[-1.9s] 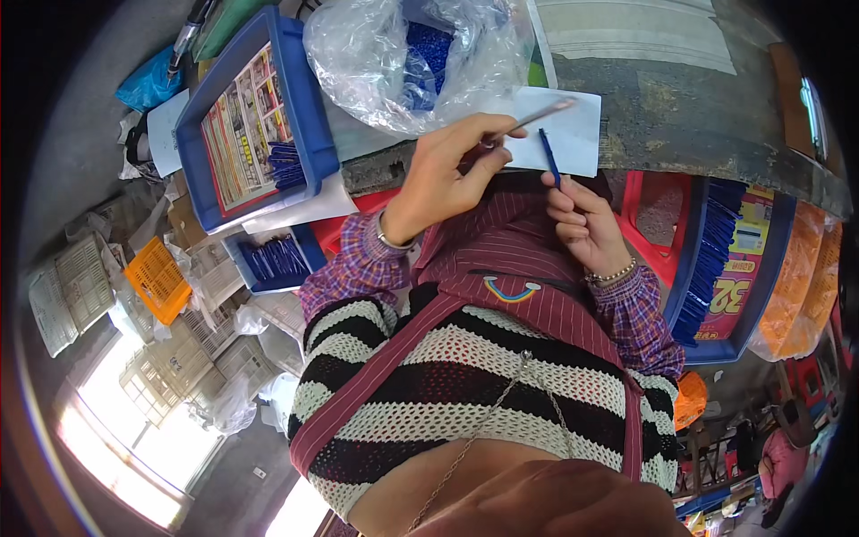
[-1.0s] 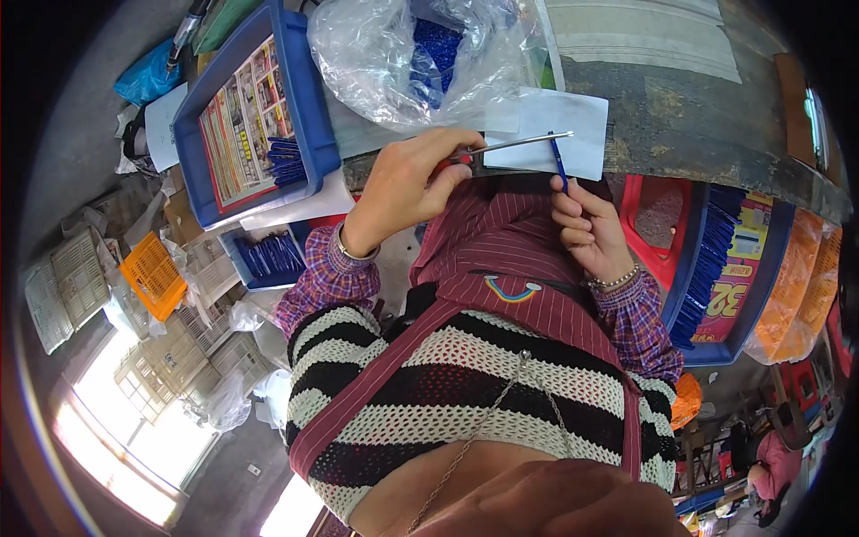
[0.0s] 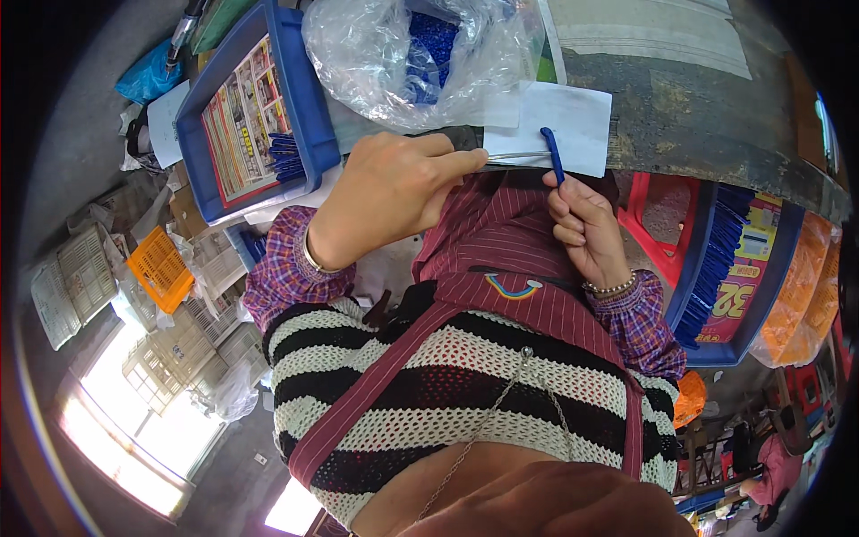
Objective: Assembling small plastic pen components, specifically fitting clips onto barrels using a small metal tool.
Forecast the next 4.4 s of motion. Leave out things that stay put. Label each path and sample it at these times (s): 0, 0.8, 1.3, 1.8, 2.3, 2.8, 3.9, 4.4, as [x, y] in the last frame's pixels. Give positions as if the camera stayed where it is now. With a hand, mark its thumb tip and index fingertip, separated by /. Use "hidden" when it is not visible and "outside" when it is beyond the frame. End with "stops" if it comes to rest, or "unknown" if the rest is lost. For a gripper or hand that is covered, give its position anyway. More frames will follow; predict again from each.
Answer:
red-handled metal scraper tool: [491, 157] [456, 103] [505, 162] [526, 147] [494, 108] [528, 109] [560, 133] [567, 107]
blue plastic piece with curved tip: [556, 160] [551, 154] [553, 173] [553, 167] [556, 157] [557, 174] [568, 196] [572, 186]
left hand: [448, 175]/[482, 159] [428, 140]/[451, 117] [546, 173]/[550, 165] [549, 165]/[557, 156] [522, 140]/[526, 130] [542, 145]/[551, 132] [569, 169]/[573, 162] [543, 142]/[567, 118]
right hand: [566, 185]/[545, 179] [557, 178]/[541, 173] [553, 179]/[538, 176] [551, 178]/[538, 175] [567, 179]/[546, 177] [571, 196]/[542, 199] [574, 185]/[553, 195] [580, 186]/[560, 191]

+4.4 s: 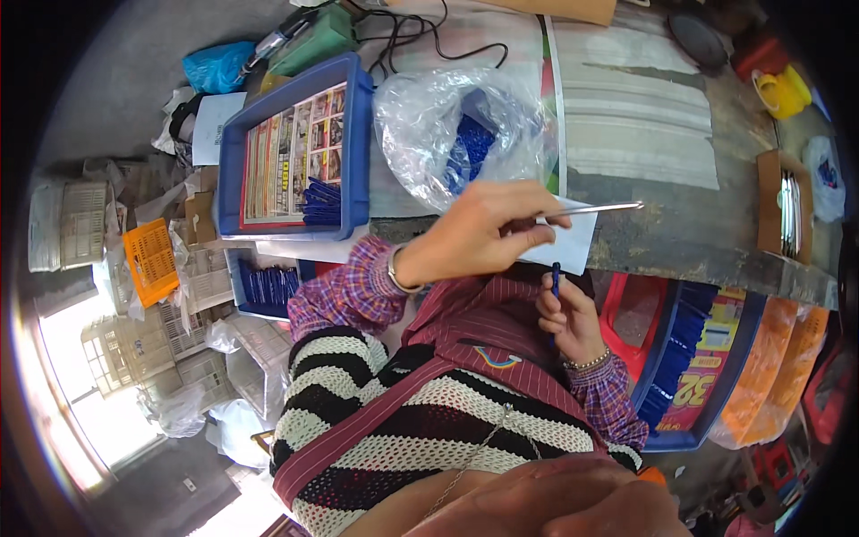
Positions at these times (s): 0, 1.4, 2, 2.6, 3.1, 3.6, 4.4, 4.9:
red-handled metal scraper tool: [564, 212] [514, 101] [471, 217] [477, 209] [526, 267] [531, 346] [561, 309] [558, 345]
flat silver metal blade: hidden hidden [437, 234] [485, 241] [517, 270] [544, 290] [533, 305] [547, 314]
left hand: [542, 237]/[563, 220] [511, 137]/[525, 112] [452, 248]/[451, 234] [495, 259]/[500, 244] [523, 286]/[532, 268] [518, 314]/[546, 306] [538, 295]/[553, 289] [533, 318]/[555, 310]

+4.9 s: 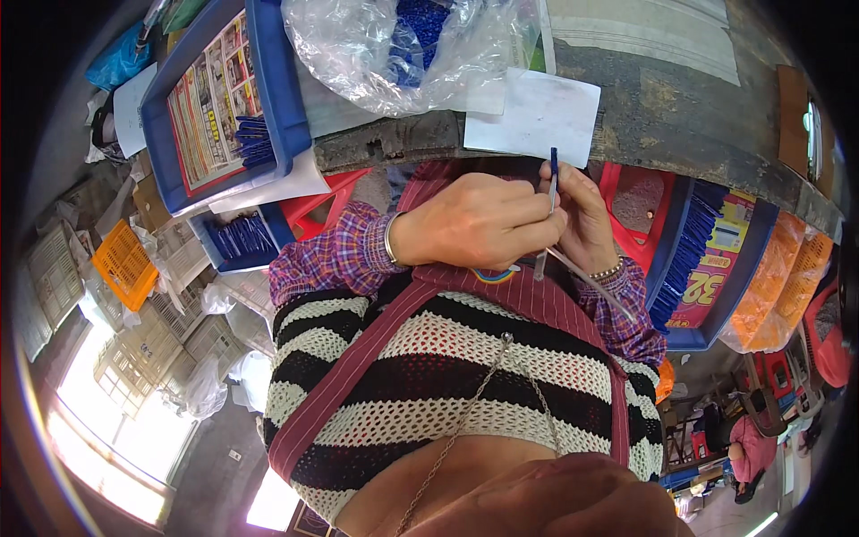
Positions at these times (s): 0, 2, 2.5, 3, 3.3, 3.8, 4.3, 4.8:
red-handled metal scraper tool: [564, 260] [547, 134] [563, 243] [546, 191] [552, 174] [587, 223] [580, 268] [541, 168]
blue plastic piece with curved tip: [554, 169] [559, 185] [565, 175] [573, 177] [568, 182] [562, 169] [570, 173] [561, 173]
flat silver metal blade: [548, 223] [533, 152] [548, 225] [520, 198] [530, 184] [557, 227] [563, 236] [514, 195]
left hand: [530, 228]/[558, 219] [547, 176]/[547, 164] [540, 223]/[563, 217] [544, 210]/[552, 189] [552, 198]/[552, 181] [552, 215]/[571, 210] [543, 242]/[571, 240] [532, 194]/[546, 176]
right hand: [562, 166]/[539, 168] [567, 174]/[546, 185] [570, 171]/[549, 175] [578, 176]/[561, 182] [575, 178]/[558, 183] [565, 175]/[547, 177] [578, 175]/[556, 177] [571, 171]/[547, 173]

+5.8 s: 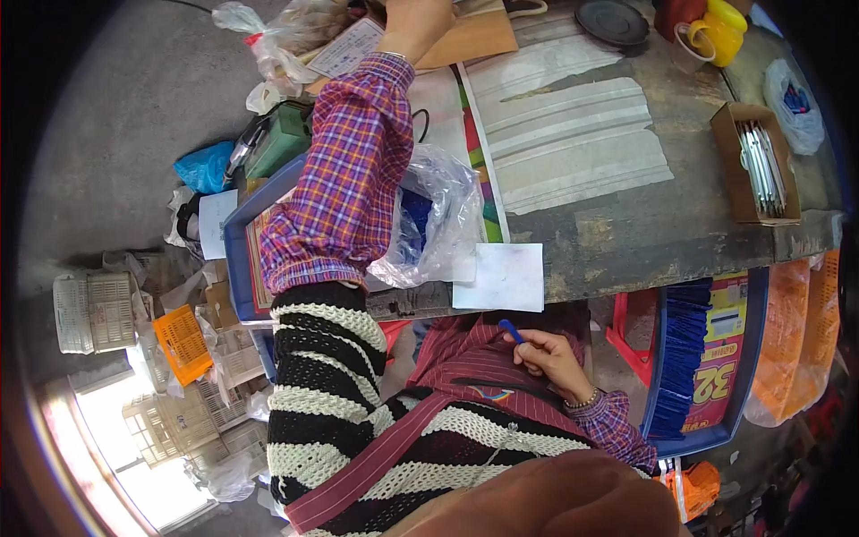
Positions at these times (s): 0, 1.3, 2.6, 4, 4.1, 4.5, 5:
red-handled metal scraper tool: hidden [431, 325] [455, 291] [470, 282] [471, 284] [478, 292] [489, 300]
blue plastic piece with curved tip: [514, 333] [508, 302] [502, 301] [517, 304] [517, 306] [513, 309] [536, 307]
left hand: [460, 4]/outside [492, 316]/[500, 312] [486, 303]/[487, 293] [477, 293]/[493, 304] [478, 295]/[494, 306] [487, 309]/[500, 316] [499, 326]/[508, 325]
right hand: [520, 349]/[509, 335] [509, 314]/[501, 315] unknown

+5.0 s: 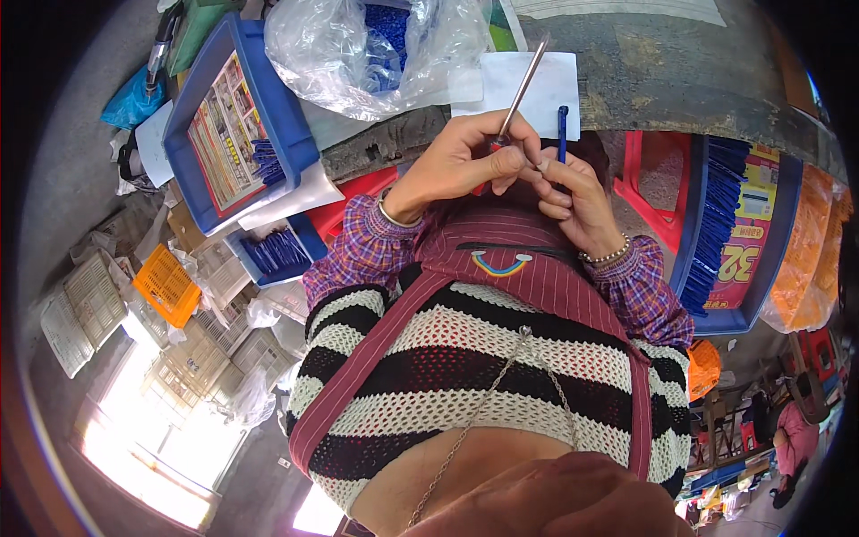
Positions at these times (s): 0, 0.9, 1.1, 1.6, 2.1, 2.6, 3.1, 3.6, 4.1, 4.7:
red-handled metal scraper tool: [507, 124] [508, 138] [513, 139] [518, 145] [498, 122] [517, 142] [459, 90] [484, 102] [478, 93] [482, 159]
blue plastic piece with curved tip: [562, 138] [560, 143] [557, 143] [556, 146] [553, 145] [547, 148] [543, 136] [551, 132] [547, 130] [530, 144]
left hand: [526, 157]/[535, 158] [520, 164]/[520, 150] [522, 166]/[522, 151] [526, 175]/[526, 152] [511, 156]/[509, 140] [522, 170]/[525, 152] [499, 111]/[503, 109] [506, 119]/[516, 109] [506, 115]/[510, 99] [519, 157]/[532, 149]
right hand: [544, 161]/[532, 165] [533, 166]/[526, 164] [532, 168]/[525, 165] [531, 170]/[525, 165] [528, 168]/[521, 166] [530, 166]/[520, 164] [543, 149]/[517, 148] [563, 143]/[547, 152] [561, 142]/[543, 152] [531, 150]/[522, 157]

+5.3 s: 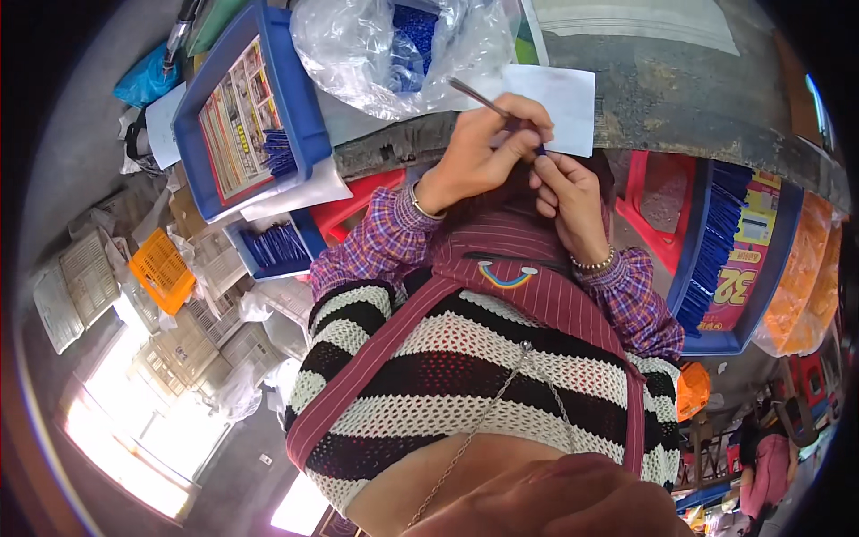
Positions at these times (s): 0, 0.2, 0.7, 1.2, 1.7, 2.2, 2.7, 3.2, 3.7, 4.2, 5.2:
red-handled metal scraper tool: [499, 111] [464, 105] [496, 114] [499, 107] [532, 125] [526, 126] [536, 126] [533, 121] [504, 111] [476, 119] [396, 85]
blue plastic piece with curved tip: [538, 146] [540, 156] [536, 159] [538, 154] [578, 142] [682, 5] hidden hidden hidden hidden hidden
left hand: [534, 139]/[540, 127] [500, 130]/[507, 117] [519, 144]/[525, 126] [520, 143]/[525, 128] [524, 159]/[532, 128] [508, 153]/[519, 132] [524, 164]/[540, 144] [531, 158]/[545, 141] [523, 140]/[538, 128] [495, 138]/[506, 123] [428, 88]/[411, 63]
right hand: [540, 160]/[526, 158] [548, 166]/[529, 159] [536, 181]/[535, 160] [539, 177]/[540, 158] [581, 163]/[572, 150] [661, 15]/[656, 2] unknown

